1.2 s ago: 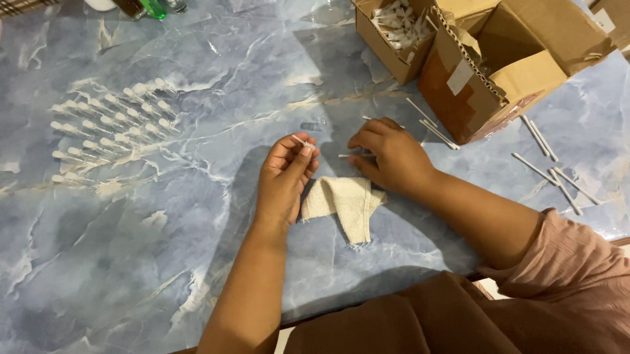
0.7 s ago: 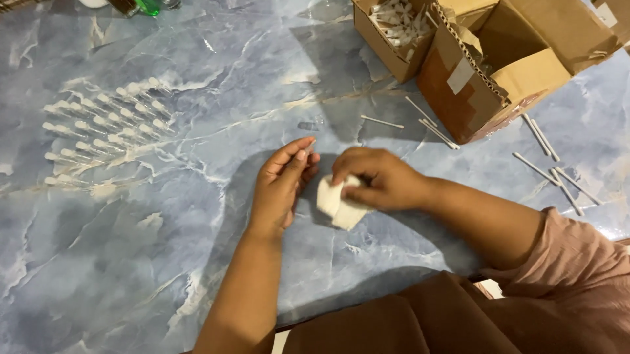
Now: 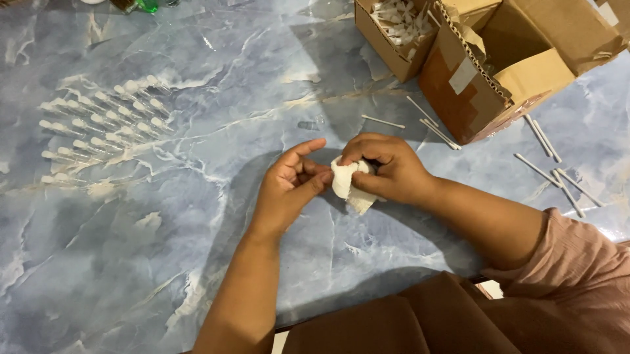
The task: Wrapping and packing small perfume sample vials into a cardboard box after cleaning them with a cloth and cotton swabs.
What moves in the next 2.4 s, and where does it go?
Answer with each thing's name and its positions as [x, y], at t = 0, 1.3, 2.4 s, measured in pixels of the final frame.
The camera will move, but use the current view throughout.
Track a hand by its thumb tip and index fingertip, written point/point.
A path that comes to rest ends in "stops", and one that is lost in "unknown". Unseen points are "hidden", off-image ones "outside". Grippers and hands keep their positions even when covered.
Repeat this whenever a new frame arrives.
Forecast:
cream cloth: [351, 184] [348, 228] [350, 226]
small white vial stopper with stem: hidden [307, 153] [301, 106]
small clear vial: [308, 124] [308, 124] [319, 108]
left hand: [331, 176]/[323, 141] [308, 157]/[307, 144] [320, 133]/[313, 108]
right hand: [348, 175]/[344, 166] [334, 230]/[327, 211] [329, 101]/[324, 98]

